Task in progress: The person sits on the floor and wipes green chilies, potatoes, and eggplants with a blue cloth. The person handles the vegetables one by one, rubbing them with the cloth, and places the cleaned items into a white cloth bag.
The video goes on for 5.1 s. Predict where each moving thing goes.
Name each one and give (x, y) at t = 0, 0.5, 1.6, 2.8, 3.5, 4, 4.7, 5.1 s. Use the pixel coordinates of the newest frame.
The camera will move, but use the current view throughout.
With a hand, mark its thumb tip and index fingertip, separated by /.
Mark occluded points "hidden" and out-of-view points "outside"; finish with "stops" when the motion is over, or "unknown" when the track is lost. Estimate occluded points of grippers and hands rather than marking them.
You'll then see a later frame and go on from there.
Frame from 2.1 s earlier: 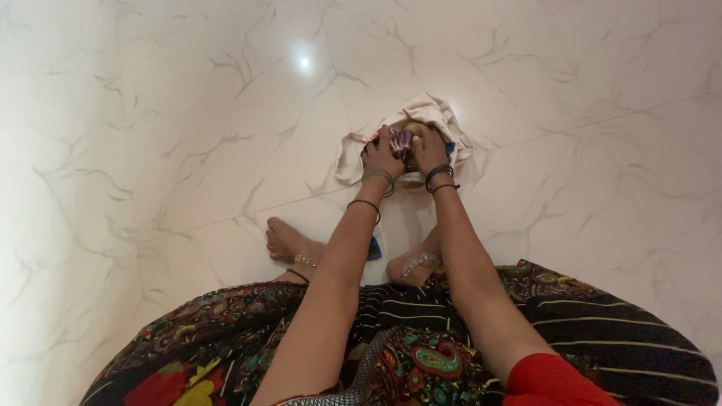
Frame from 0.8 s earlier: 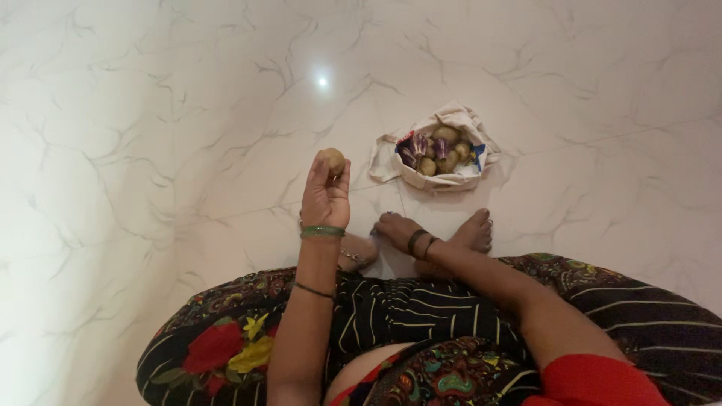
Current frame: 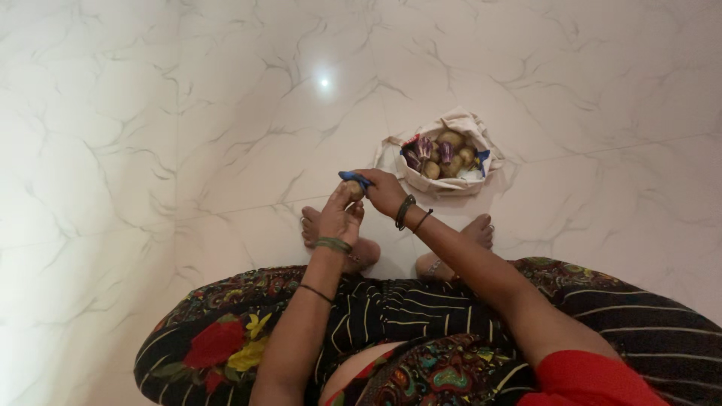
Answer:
blue cloth: (354, 178) (341, 178) (349, 171) (342, 176) (332, 180) (329, 177) (339, 171) (327, 182)
small round potato: (353, 189) (343, 188) (342, 180) (332, 179) (330, 188) (328, 185) (335, 180) (330, 188)
left hand: (344, 187)/(349, 182) (333, 182)/(342, 182) (333, 178)/(339, 176) (320, 177)/(330, 179) (318, 178)/(332, 178) (315, 175)/(329, 173) (319, 174)/(333, 178) (313, 175)/(335, 178)
right hand: (362, 188)/(349, 173) (353, 184)/(342, 168) (360, 177)/(352, 166) (353, 186)/(347, 176) (348, 188)/(339, 181) (348, 187)/(336, 177) (352, 177)/(344, 165) (346, 188)/(331, 180)

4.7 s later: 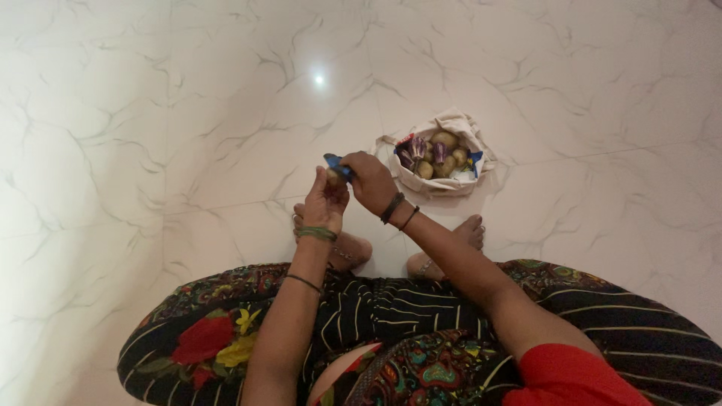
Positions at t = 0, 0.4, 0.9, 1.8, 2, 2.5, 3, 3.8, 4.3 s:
blue cloth: (338, 167) (326, 178) (330, 176) (326, 179) (323, 180) (326, 178) (325, 179) (324, 186) (323, 188)
small round potato: (333, 177) (328, 186) (335, 190) (327, 189) (328, 189) (330, 189) (330, 189) (324, 194) (326, 196)
left hand: (317, 171)/(331, 175) (311, 172)/(333, 175) (310, 165)/(335, 191) (302, 169)/(331, 185) (316, 173)/(336, 179) (316, 169)/(338, 186) (323, 170)/(339, 189) (301, 174)/(327, 182) (307, 171)/(331, 186)
right hand: (351, 174)/(343, 162) (344, 185)/(329, 177) (348, 181)/(334, 173) (342, 187)/(331, 177) (336, 195)/(328, 184) (341, 188)/(330, 178) (338, 193)/(331, 180) (339, 194)/(331, 192) (339, 198)/(326, 193)

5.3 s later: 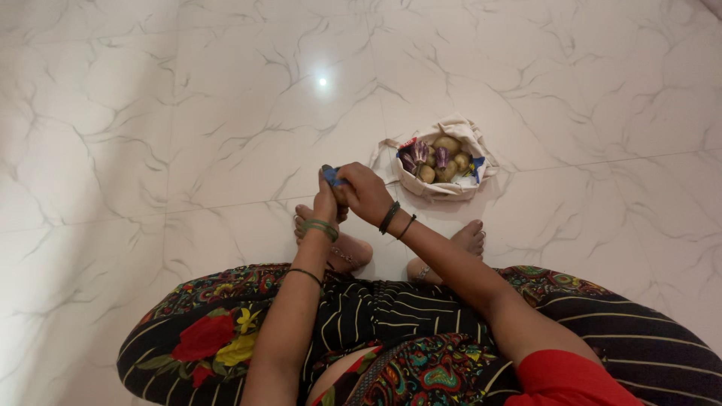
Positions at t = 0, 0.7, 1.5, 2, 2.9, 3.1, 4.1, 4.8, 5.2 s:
blue cloth: (332, 177) (329, 176) (356, 163) (351, 163) (333, 177) (339, 172) (283, 171) (306, 174) (324, 170)
small round potato: (336, 189) (330, 188) (346, 171) (349, 176) (333, 185) (336, 180) (286, 183) (313, 181) (325, 181)
left hand: (320, 171)/(339, 193) (316, 170)/(339, 174) (340, 178)/(337, 163) (346, 183)/(343, 167) (325, 177)/(330, 170) (334, 188)/(331, 171) (275, 188)/(284, 182) (307, 171)/(317, 170) (312, 175)/(323, 167)
right hand: (343, 186)/(341, 176) (340, 195)/(326, 184) (366, 167)/(357, 155) (365, 170)/(354, 158) (344, 186)/(336, 179) (352, 174)/(341, 165) (291, 173)/(284, 168) (320, 186)/(304, 166) (342, 176)/(326, 163)

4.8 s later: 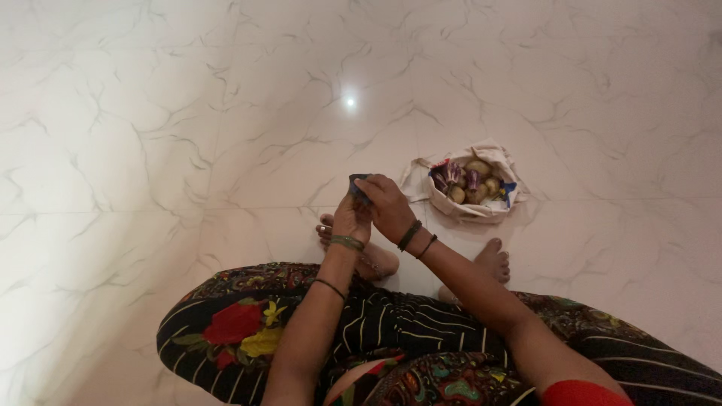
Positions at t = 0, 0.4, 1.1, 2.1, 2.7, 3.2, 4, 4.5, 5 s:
blue cloth: (359, 187) (375, 185) (372, 170) (358, 166) (369, 167) (369, 160) (361, 164) (368, 157) (387, 154)
small round potato: (358, 195) (372, 195) (354, 194) (348, 190) (348, 189) (352, 185) (345, 187) (365, 178) (358, 172)
left hand: (354, 185)/(362, 185) (361, 189)/(371, 182) (361, 182)/(354, 170) (346, 169)/(348, 168) (354, 174)/(353, 168) (364, 180)/(359, 171) (354, 174)/(356, 179) (360, 184)/(365, 164) (360, 175)/(356, 162)
right hand: (371, 200)/(358, 180) (391, 193)/(378, 179) (376, 163)/(375, 155) (378, 158)/(375, 157) (377, 161)/(381, 136) (373, 167)/(376, 135) (380, 162)/(369, 154) (378, 161)/(371, 147) (390, 161)/(387, 140)

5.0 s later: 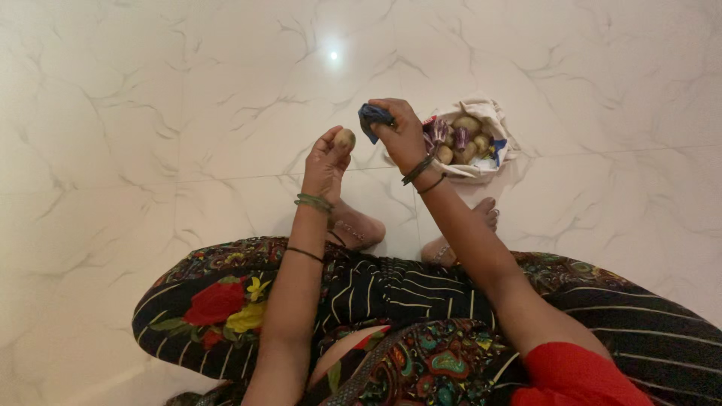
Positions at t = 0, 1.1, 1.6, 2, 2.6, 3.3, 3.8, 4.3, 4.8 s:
blue cloth: (373, 118) (358, 132) (340, 139) (350, 133) (342, 137) (346, 134) (343, 138) (349, 141) (351, 137)
small round potato: (344, 140) (354, 145) (339, 147) (341, 139) (333, 139) (344, 146) (346, 150) stops
left hand: (346, 143)/(342, 129) (356, 151)/(351, 136) (349, 146)/(339, 131) (346, 143)/(339, 130) (338, 142)/(334, 129) (349, 153)/(339, 135) (352, 159)/(341, 140) stops
right hand: (378, 126)/(373, 103) (370, 136)/(356, 124) (357, 147)/(343, 136) (363, 143)/(353, 126) (359, 147)/(347, 133) (363, 141)/(349, 127) (360, 144)/(345, 131) (366, 145)/(353, 133) (367, 144)/(353, 132)

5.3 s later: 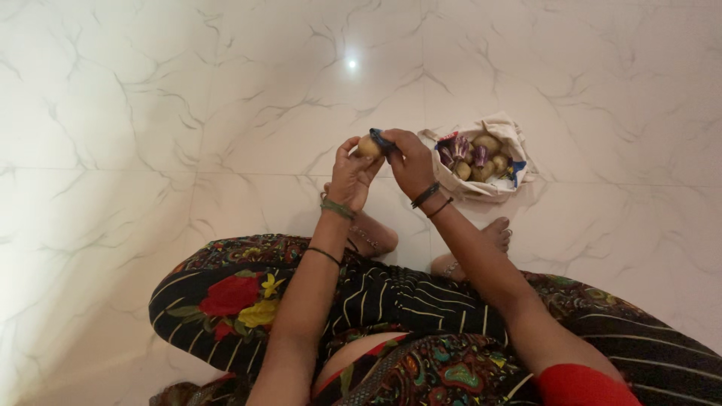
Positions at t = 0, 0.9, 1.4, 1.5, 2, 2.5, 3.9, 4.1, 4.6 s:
blue cloth: (380, 141) (375, 153) hidden hidden hidden hidden hidden hidden (360, 152)
small round potato: (369, 147) (362, 151) (380, 140) (381, 135) (373, 137) stops
small purple eggplant: (479, 156) (479, 156) (479, 156) (479, 156) (479, 156) (474, 151) hidden hidden (338, 165)
left hand: (370, 155)/(359, 139) (353, 159)/(356, 149) (356, 166)/(352, 162) (351, 166)/(349, 163) (345, 158)/(346, 155) (365, 158)/(367, 154) (354, 157)/(356, 152) (363, 159)/(363, 153) (329, 155)/(335, 151)
right hand: (391, 147)/(384, 133) (370, 169)/(372, 142) (384, 150)/(377, 146) (384, 144)/(379, 137) (442, 128)/(434, 120) (483, 158)/(484, 140) (496, 165)/(512, 146) (517, 150)/(537, 136) (345, 160)/(350, 135)

